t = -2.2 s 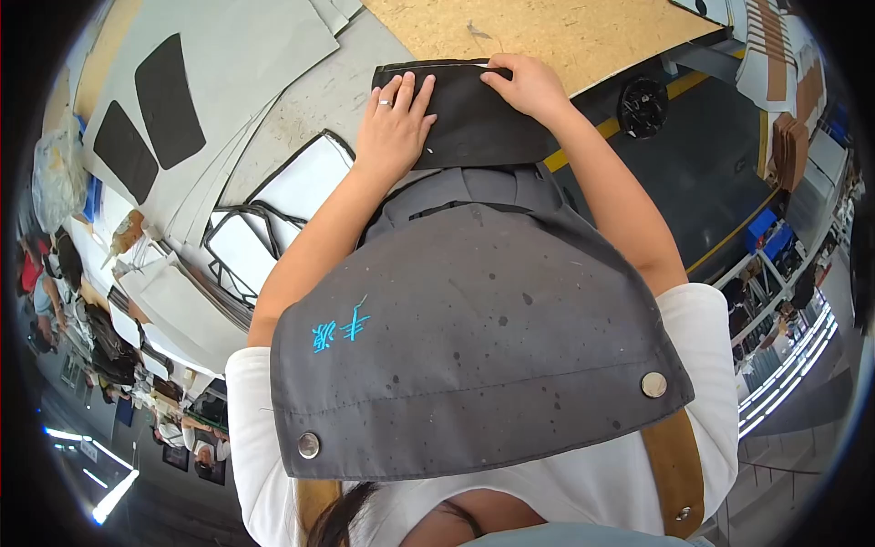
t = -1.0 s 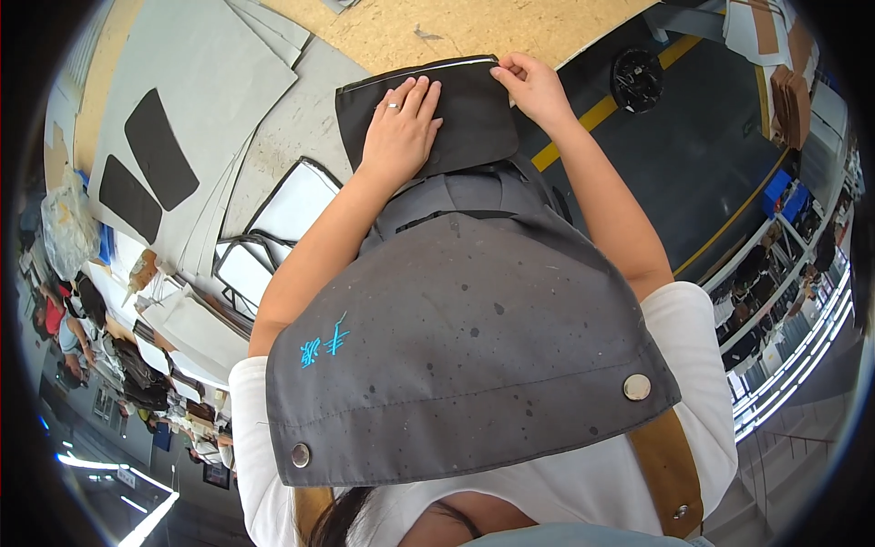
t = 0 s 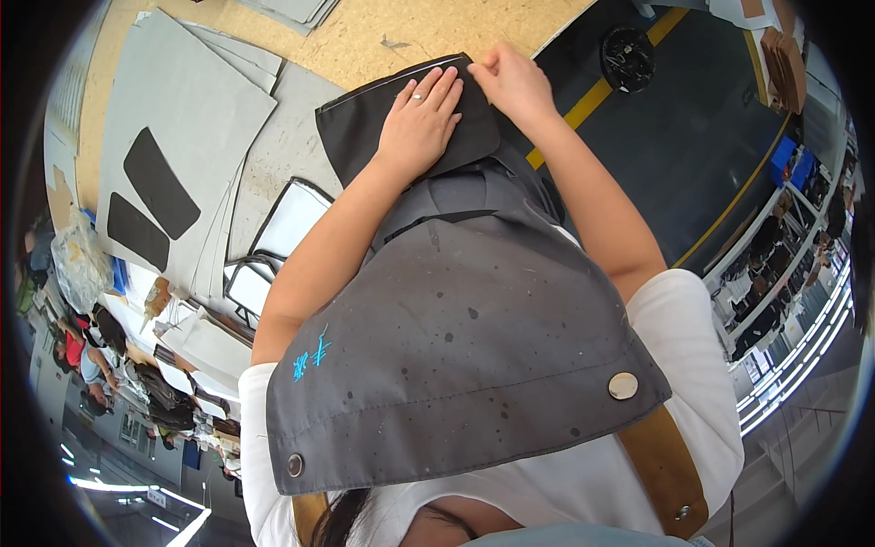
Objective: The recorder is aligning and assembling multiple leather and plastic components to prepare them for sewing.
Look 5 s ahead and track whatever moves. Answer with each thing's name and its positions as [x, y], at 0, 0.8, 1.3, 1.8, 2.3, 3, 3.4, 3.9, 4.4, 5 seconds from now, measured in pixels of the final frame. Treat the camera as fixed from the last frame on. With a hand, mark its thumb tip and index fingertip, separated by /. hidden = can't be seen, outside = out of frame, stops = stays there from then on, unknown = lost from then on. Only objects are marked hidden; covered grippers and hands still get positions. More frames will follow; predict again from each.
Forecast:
black leather panel with white lining: [409, 120] [408, 121] [414, 125] [404, 122] [394, 121] [390, 113] [408, 126] [420, 154] stops
left hand: [457, 115]/[460, 80] [445, 114]/[450, 84] [384, 136]/[374, 109] [442, 44]/[430, 41] [393, 61]/[385, 67] [329, 129]/[303, 119] [330, 146]/[336, 145] [374, 173]/[380, 147] [376, 172]/[380, 139] [402, 161]/[390, 121]
right hand: [476, 66]/[487, 69] [471, 64]/[479, 65] [466, 72]/[467, 69] [446, 106]/[441, 102] [401, 90]/[400, 74] [409, 67]/[403, 57] [421, 75]/[421, 73] [434, 120]/[442, 110] [431, 112]/[442, 105] [431, 110]/[440, 106]

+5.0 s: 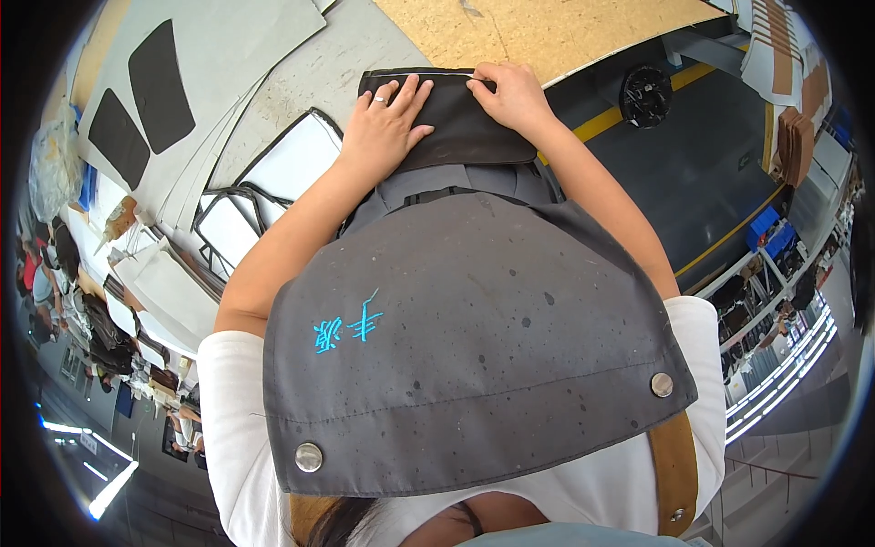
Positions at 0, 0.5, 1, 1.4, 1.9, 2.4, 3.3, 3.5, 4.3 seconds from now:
left hand: [427, 126]/[427, 83] [445, 125]/[455, 89] [440, 122]/[451, 89] [439, 123]/[450, 90] [447, 121]/[461, 86] [449, 122]/[461, 85] [460, 118]/[477, 81] [460, 118]/[477, 81] [473, 110]/[487, 77]
right hand: [471, 85]/[479, 84] [467, 87]/[477, 80] [516, 91]/[518, 93] [512, 91]/[513, 95] [516, 93]/[518, 96] [517, 89]/[522, 93] stops

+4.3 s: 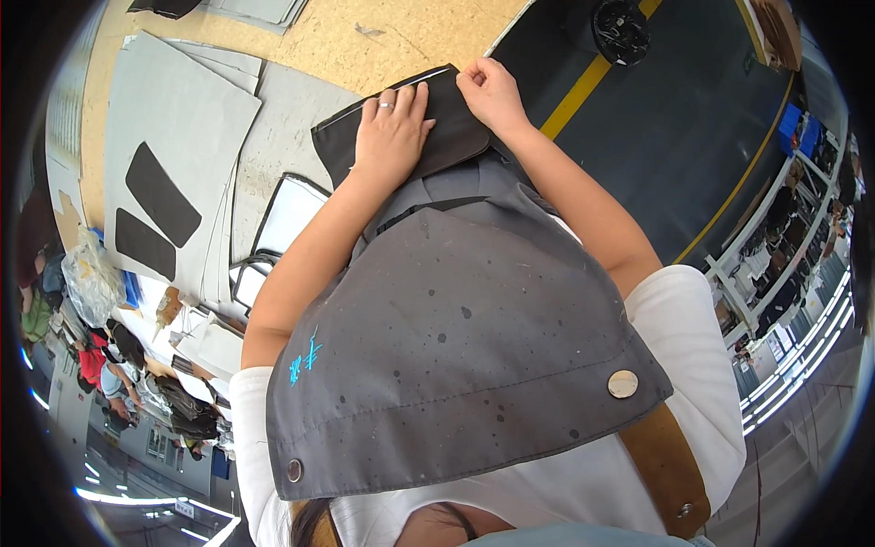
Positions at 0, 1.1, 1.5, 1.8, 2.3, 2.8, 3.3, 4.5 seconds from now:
black leather panel with white lining: [405, 127] [402, 129] [406, 129] [411, 130] [392, 126] [377, 112] [264, 211] [256, 206]
left hand: [427, 119]/[425, 83] [438, 113]/[443, 84] [413, 131]/[418, 96] [382, 140]/[380, 105] [306, 150]/[300, 131] [407, 163]/[384, 112] [229, 234]/[210, 213] [224, 227]/[198, 214]
right hand: [459, 77]/[467, 79] [483, 89]/[455, 72] [458, 99]/[429, 84] [464, 104]/[432, 84] [492, 92]/[499, 97] [423, 105]/[437, 131] [308, 119]/[274, 105] [276, 144]/[262, 140]

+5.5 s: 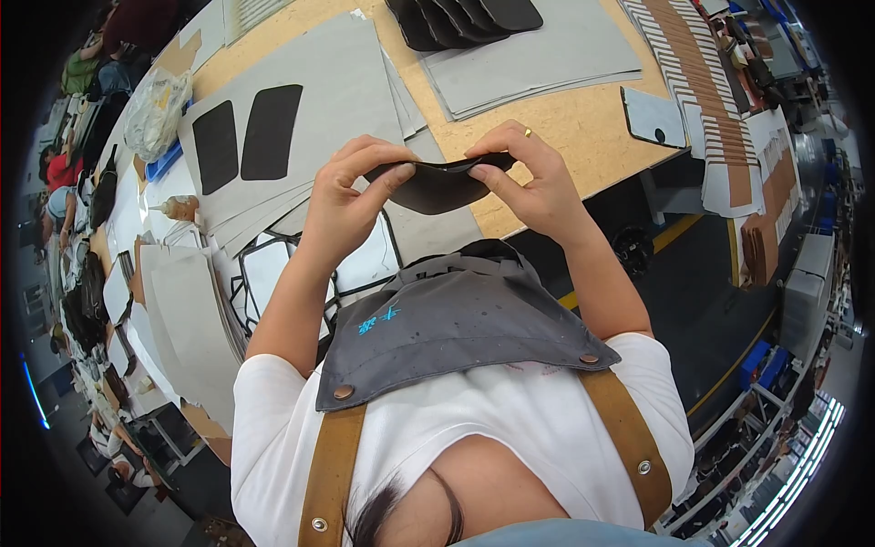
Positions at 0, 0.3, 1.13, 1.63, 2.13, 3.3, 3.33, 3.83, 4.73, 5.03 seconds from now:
black leather panel with white lining: [437, 185] [438, 180] [462, 197] [465, 193] [457, 183] [463, 179] [464, 179] [416, 191] [434, 99] [380, 152]
left hand: [407, 171]/[412, 162] [408, 177]/[414, 164] [430, 162]/[437, 155] [446, 180]/[448, 159] [450, 173]/[446, 157] [425, 178]/[425, 164] [425, 178]/[426, 164] [423, 165]/[420, 152] [352, 131]/[358, 111] [355, 158]/[355, 148]
right hand: [479, 172]/[475, 157] [483, 169]/[479, 161] [487, 165]/[486, 145] [471, 176]/[478, 155] [463, 167]/[475, 160] [486, 171]/[488, 156] [485, 171]/[488, 157] [478, 166]/[479, 156] [555, 128]/[551, 121] [487, 178]/[489, 164]

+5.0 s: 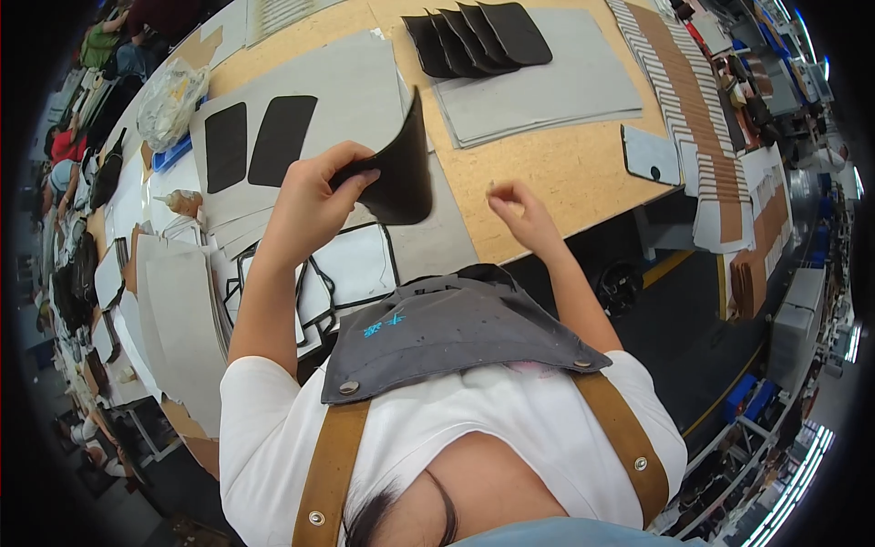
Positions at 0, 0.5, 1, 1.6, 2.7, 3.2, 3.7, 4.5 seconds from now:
black leather panel with white lining: [394, 171] [403, 192] [420, 200] [404, 196] [409, 191] [430, 199] [431, 195] [443, 224]
left hand: [369, 174]/[370, 165] [356, 187]/[364, 175] [374, 185]/[376, 171] [388, 190]/[386, 179] [384, 177]/[385, 165] [382, 181]/[381, 170] [393, 184]/[393, 171] [407, 201]/[410, 194]
right hand: [490, 206]/[492, 192] [445, 177]/[437, 161] [456, 179]/[460, 172] [438, 189]/[447, 178] [447, 178]/[448, 152] [456, 184]/[457, 169] [461, 180]/[462, 172] [468, 192]/[469, 186]

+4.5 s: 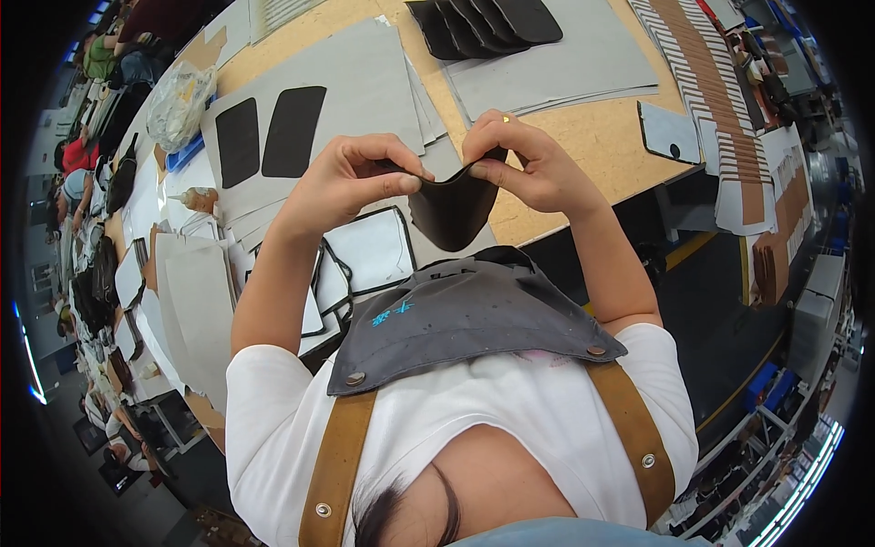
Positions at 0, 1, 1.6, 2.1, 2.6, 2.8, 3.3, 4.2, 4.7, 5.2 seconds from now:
black leather panel with white lining: [453, 206] [434, 198] [433, 207] [424, 206] [420, 220] [427, 222] [417, 202] [426, 186] [468, 157] [486, 115]
left hand: [415, 185]/[417, 178] [430, 189]/[428, 179] [426, 194]/[421, 182] [431, 191]/[427, 177] [427, 192]/[428, 182] [434, 199]/[435, 187] [424, 197]/[421, 187] [408, 121]/[419, 111] [394, 152]/[409, 139] [401, 152]/[399, 128]
right hand: [478, 173]/[477, 167] [453, 195]/[460, 185] [454, 191]/[458, 178] [451, 186]/[451, 181] [454, 196]/[454, 187] [452, 199]/[454, 190] [452, 203]/[456, 195] [480, 176]/[481, 169] [542, 156]/[539, 143] [548, 165]/[545, 149]

